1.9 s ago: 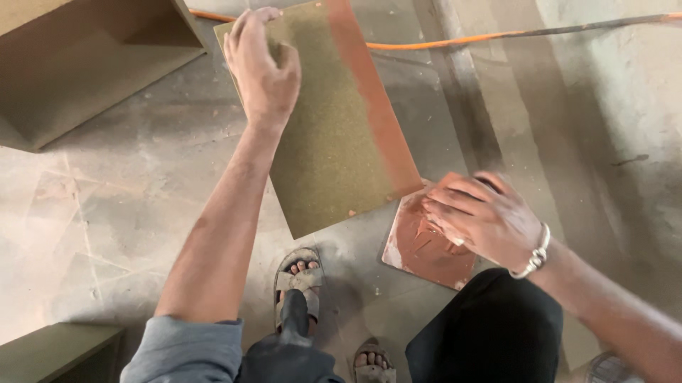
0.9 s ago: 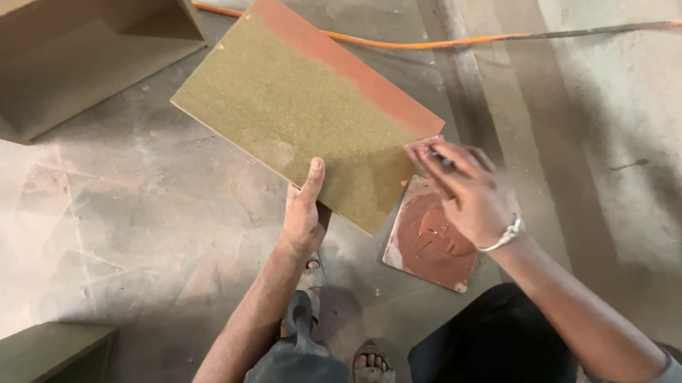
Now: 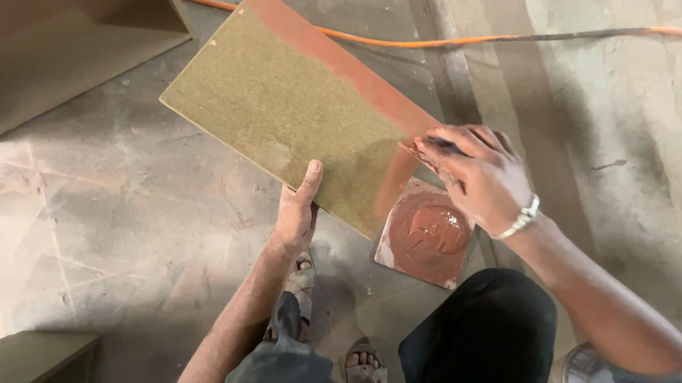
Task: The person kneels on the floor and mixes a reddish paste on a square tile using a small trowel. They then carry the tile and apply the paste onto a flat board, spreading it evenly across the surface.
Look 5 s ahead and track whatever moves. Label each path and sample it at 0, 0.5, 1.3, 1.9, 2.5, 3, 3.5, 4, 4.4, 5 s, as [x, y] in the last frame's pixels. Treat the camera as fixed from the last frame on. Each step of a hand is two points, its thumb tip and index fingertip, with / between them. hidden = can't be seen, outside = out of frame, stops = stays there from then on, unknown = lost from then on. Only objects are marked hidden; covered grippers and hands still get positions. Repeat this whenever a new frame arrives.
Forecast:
greenish fibreboard box with red paste edges: [303, 115] [303, 114] [298, 113] [296, 118] [294, 115] [342, 118] [346, 112] [348, 114] stops
flat metal putty scraper: [424, 150] [424, 136] [418, 107] [416, 128] [494, 150] [397, 130] [279, 165] [284, 182] [250, 131] [265, 145]
left hand: [316, 166]/[315, 147] [314, 166]/[311, 147] [313, 169]/[312, 149] [306, 170]/[310, 155] [262, 153]/[262, 134] [371, 174]/[384, 161] [312, 236]/[293, 231] [298, 197]/[239, 164] [294, 203]/[238, 163] [298, 205]/[242, 166]
right hand: [442, 187]/[414, 161] [434, 170]/[419, 147] [441, 127]/[415, 106] [433, 140]/[424, 137] [506, 161]/[497, 139] [408, 147]/[392, 139] [314, 171]/[274, 177] [313, 188]/[283, 180] [285, 153]/[256, 146] [296, 152]/[275, 140]

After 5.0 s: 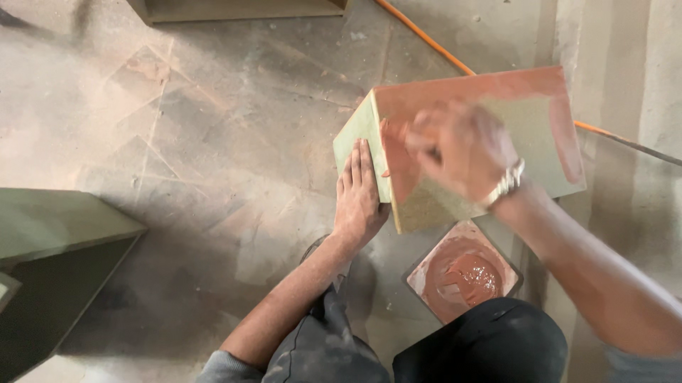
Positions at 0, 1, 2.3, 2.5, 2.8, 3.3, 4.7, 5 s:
greenish fibreboard box with red paste edges: [474, 145] [472, 144] [470, 143] [471, 144] [471, 146] [471, 146] [439, 151] [454, 153]
flat metal putty scraper: [403, 136] [423, 144] [392, 199] [452, 207] [494, 224] [487, 246] [427, 301] [431, 309]
left hand: [384, 201]/[361, 144] [384, 198]/[359, 143] [389, 197]/[358, 142] [387, 211]/[360, 148] [381, 238]/[372, 165] [424, 246]/[495, 217] [434, 190]/[450, 190] [438, 164]/[462, 165]
right hand: [428, 154]/[414, 136] [444, 179]/[418, 156] [409, 202]/[393, 179] [458, 221]/[441, 206] [495, 226]/[487, 211] [519, 262]/[509, 236] [424, 311]/[425, 299] [437, 310]/[439, 300]

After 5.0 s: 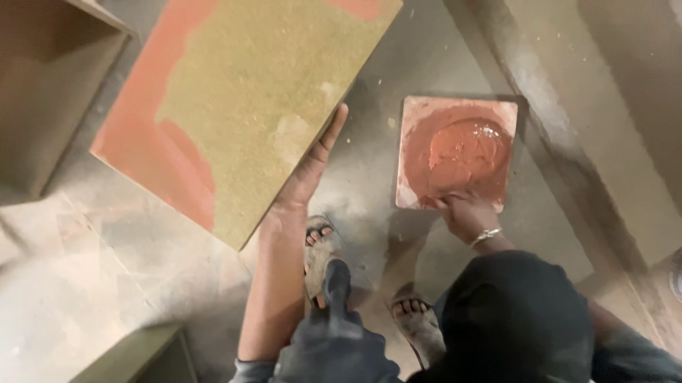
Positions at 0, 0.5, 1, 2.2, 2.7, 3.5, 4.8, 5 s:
greenish fibreboard box with red paste edges: [245, 94] [218, 84] [248, 79] [279, 61] [286, 62] [291, 63] [295, 67] [296, 62]
flat metal putty scraper: [445, 199] [439, 69] [432, 83] [347, 126] [413, 38] [358, 71] [411, 61] [359, 105]
left hand: [256, 112]/[286, 83] [240, 107]/[273, 73] [302, 125]/[320, 118] [303, 29]/outside [308, 28]/[311, 6] [314, 29]/[319, 9] [291, 16]/[316, 7] [283, 13]/[319, 10]
right hand: [452, 195]/[449, 183] [461, 101]/[449, 89] [433, 99]/[438, 87] [366, 143]/[363, 97] [404, 73]/[412, 31] [363, 102]/[359, 90] [392, 108]/[395, 57] [359, 146]/[356, 100]

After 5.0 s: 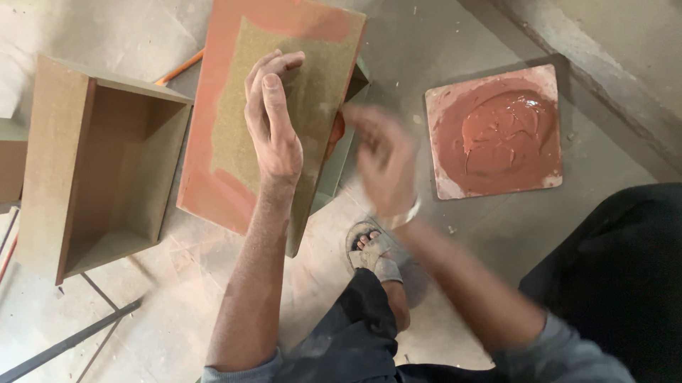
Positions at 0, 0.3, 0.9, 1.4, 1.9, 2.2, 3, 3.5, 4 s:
greenish fibreboard box with red paste edges: [274, 117] [273, 121] [268, 129] [256, 146] [254, 150] [259, 149] [206, 163] stops
flat metal putty scraper: [357, 122] [357, 181] [357, 135] [343, 223] [346, 200] [310, 265] [283, 173] [287, 75] [287, 75]
left hand: [266, 78]/[299, 61] [260, 79]/[298, 64] [266, 74]/[300, 60] [276, 84]/[307, 69] [282, 97]/[311, 83] [281, 98]/[289, 73] [265, 200]/[271, 196] [258, 84]/[259, 72] [263, 87]/[265, 74]
right hand: [367, 156]/[352, 119] [359, 194]/[350, 174] [359, 180]/[349, 142] [337, 234]/[334, 225] [342, 234]/[336, 210] [328, 276]/[311, 247] [374, 73]/[369, 56] [320, 147]/[330, 152] [345, 257]/[349, 210]

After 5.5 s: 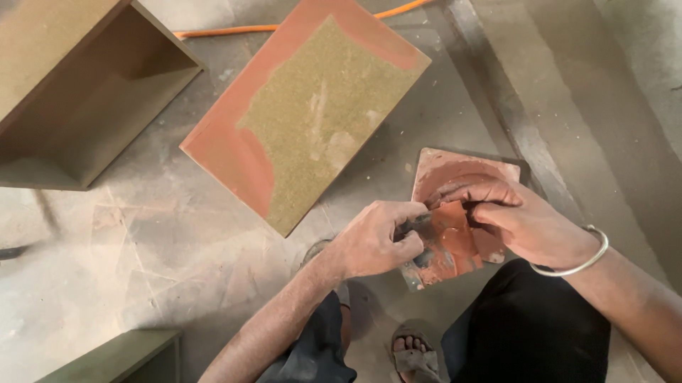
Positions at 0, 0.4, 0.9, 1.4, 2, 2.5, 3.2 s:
greenish fibreboard box with red paste edges: [306, 106] [306, 106] [306, 106] [291, 94] [416, 6] [495, 32] [459, 94]
flat metal putty scraper: [441, 245] [434, 248] [463, 108] [516, 92] [606, 185] [514, 262] [461, 208]
left hand: [412, 240]/[419, 232] [407, 226]/[432, 212] [393, 173]/[402, 157] [329, 139]/[340, 117] [383, 56]/[396, 53] [421, 4]/[432, 16] [309, 188]/[317, 187]
right hand: [482, 220]/[455, 204] [481, 223]/[449, 193] [478, 146]/[466, 132] [543, 115]/[525, 110] [603, 213]/[584, 206] [522, 263]/[509, 262] [464, 219]/[472, 228]

